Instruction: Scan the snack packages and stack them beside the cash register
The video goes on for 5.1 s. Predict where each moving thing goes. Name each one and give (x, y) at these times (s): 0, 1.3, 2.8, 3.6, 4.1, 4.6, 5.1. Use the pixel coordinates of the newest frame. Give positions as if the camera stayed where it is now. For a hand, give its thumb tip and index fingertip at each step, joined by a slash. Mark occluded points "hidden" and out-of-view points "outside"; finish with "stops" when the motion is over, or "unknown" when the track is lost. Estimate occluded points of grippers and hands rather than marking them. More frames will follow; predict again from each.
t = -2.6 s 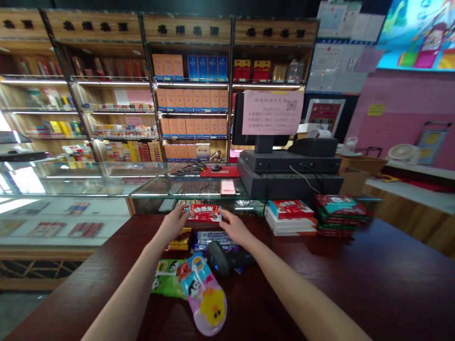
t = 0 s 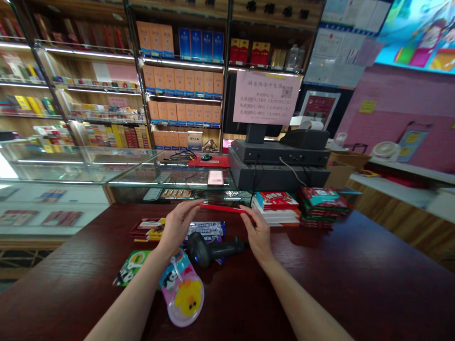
red snack package: (222, 208) (220, 218) (190, 202) (194, 203) (194, 202) (196, 201) (198, 201)
black handheld barcode scanner: (212, 250) (212, 250) (210, 249) (218, 224) (217, 225) (209, 242) (209, 246)
left hand: (197, 208)/(202, 202) (203, 225)/(208, 199) (176, 213)/(179, 191) (179, 214)/(183, 191) stops
right hand: (244, 214)/(240, 208) (245, 210)/(239, 207) (220, 261)/(211, 236) (224, 238)/(221, 213) (222, 240)/(220, 212) (218, 254)/(209, 230) (222, 256)/(209, 235)

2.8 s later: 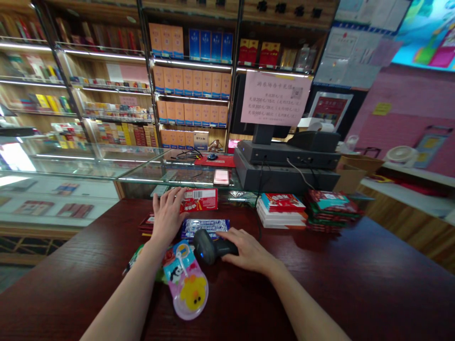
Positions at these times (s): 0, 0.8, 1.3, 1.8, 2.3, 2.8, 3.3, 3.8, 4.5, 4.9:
red snack package: (197, 200) (201, 201) (201, 200) (202, 200) (204, 199) (209, 203) (218, 208) (218, 207) (224, 200) (224, 198)
black handheld barcode scanner: (214, 247) (223, 223) (222, 224) (213, 241) (213, 244) (221, 245) stops
left hand: (183, 209)/(187, 188) (186, 211)/(190, 189) (186, 210)/(190, 190) (186, 210)/(190, 189) (188, 209)/(191, 188) (193, 212)/(198, 190) (200, 215)/(206, 194) (200, 215)/(205, 190) (208, 210)/(205, 194) (210, 206)/(206, 194)
right hand: (224, 259)/(216, 234) (229, 236)/(227, 212) (227, 239)/(226, 211) (222, 252)/(215, 228) (227, 254)/(214, 233) (236, 224)/(232, 211) (237, 220)/(236, 205) (236, 221)/(236, 205) (240, 217)/(241, 203) (245, 210)/(244, 202)

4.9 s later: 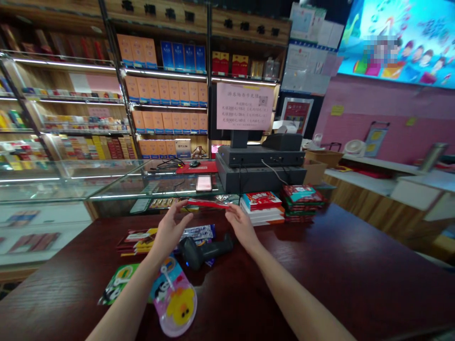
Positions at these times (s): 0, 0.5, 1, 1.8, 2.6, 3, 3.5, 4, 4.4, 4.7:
red snack package: (205, 204) (230, 194) (256, 198) (262, 200) stops
left hand: (191, 214)/(188, 203) (215, 212)/(212, 197) (242, 217)/(242, 203) (250, 219)/(251, 200) (254, 218)/(254, 199) (254, 219)/(253, 200) (253, 219)/(252, 199) (242, 215)/(242, 196) (217, 210)/(217, 193) (201, 208)/(201, 194)
right hand: (226, 213)/(226, 205) (248, 206)/(248, 200) (273, 206)/(273, 199) (279, 213)/(278, 197) (279, 212)/(277, 195) (279, 212)/(277, 195) (279, 212)/(277, 195) (268, 213)/(266, 196) (251, 214)/(247, 197) (240, 216)/(235, 199)

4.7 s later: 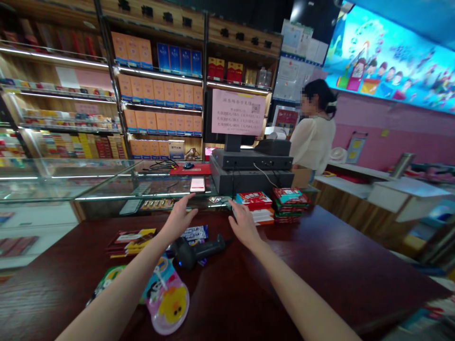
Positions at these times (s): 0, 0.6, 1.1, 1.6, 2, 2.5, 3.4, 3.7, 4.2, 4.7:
left hand: (195, 209)/(195, 195) (168, 215)/(171, 203) (153, 222)/(157, 212) (133, 224)/(133, 217) (138, 225)/(138, 219) (138, 225)/(137, 219) (160, 230)/(166, 227) (160, 232)/(166, 229) (161, 233)/(168, 227) (162, 234)/(170, 228)
right hand: (232, 216)/(228, 200) (216, 221)/(212, 205) (204, 226)/(199, 212) (198, 230)/(191, 219) (200, 230)/(194, 223) (202, 231)/(197, 224) (204, 232)/(204, 224) (204, 232)/(202, 225) (204, 231)/(200, 228) (206, 226)/(200, 216)

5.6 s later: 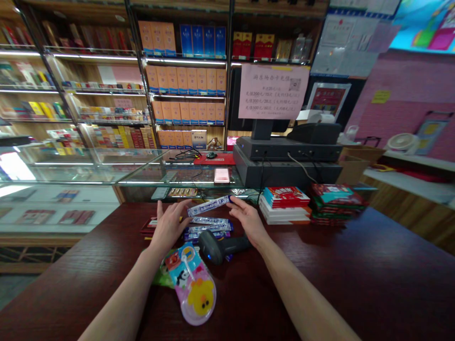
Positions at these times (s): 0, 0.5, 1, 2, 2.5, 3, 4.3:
black handheld barcode scanner: (220, 246) (220, 246) (220, 246) (220, 246) (220, 246) (220, 246) (225, 227)
blue and white candy stick: (209, 206) (206, 201) (213, 207) (211, 208) (208, 206) (199, 203) (195, 200)
left hand: (189, 217)/(191, 202) (184, 209)/(185, 198) (188, 209)/(192, 206) (191, 212)/(193, 203) (187, 213)/(191, 203) (178, 210)/(182, 201) (175, 209)/(179, 200)
right hand: (231, 211)/(229, 197) (235, 214)/(227, 199) (237, 208)/(234, 205) (231, 209)/(232, 204) (231, 211)/(230, 200) (233, 233)/(228, 218) (235, 240)/(229, 212)

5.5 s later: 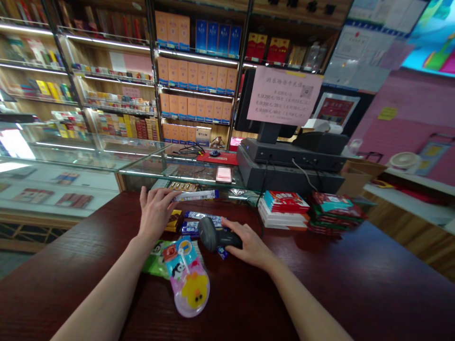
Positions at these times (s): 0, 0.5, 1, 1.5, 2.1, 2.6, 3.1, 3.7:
blue and white candy stick: (196, 195) (200, 197) (210, 205) (215, 210) (218, 206) (220, 209) (249, 210) (302, 236)
left hand: (176, 201)/(180, 193) (179, 202)/(184, 193) (190, 206)/(195, 198) (198, 210)/(200, 197) (202, 211)/(200, 199) (201, 211)/(202, 202) (230, 213)/(232, 207) (283, 238)/(284, 231)
right hand: (230, 247)/(221, 219) (230, 251)/(218, 225) (240, 216)/(241, 205) (239, 216)/(237, 216) (243, 215)/(238, 212) (245, 217)/(239, 208) (275, 221)/(267, 211) (327, 247)/(317, 237)

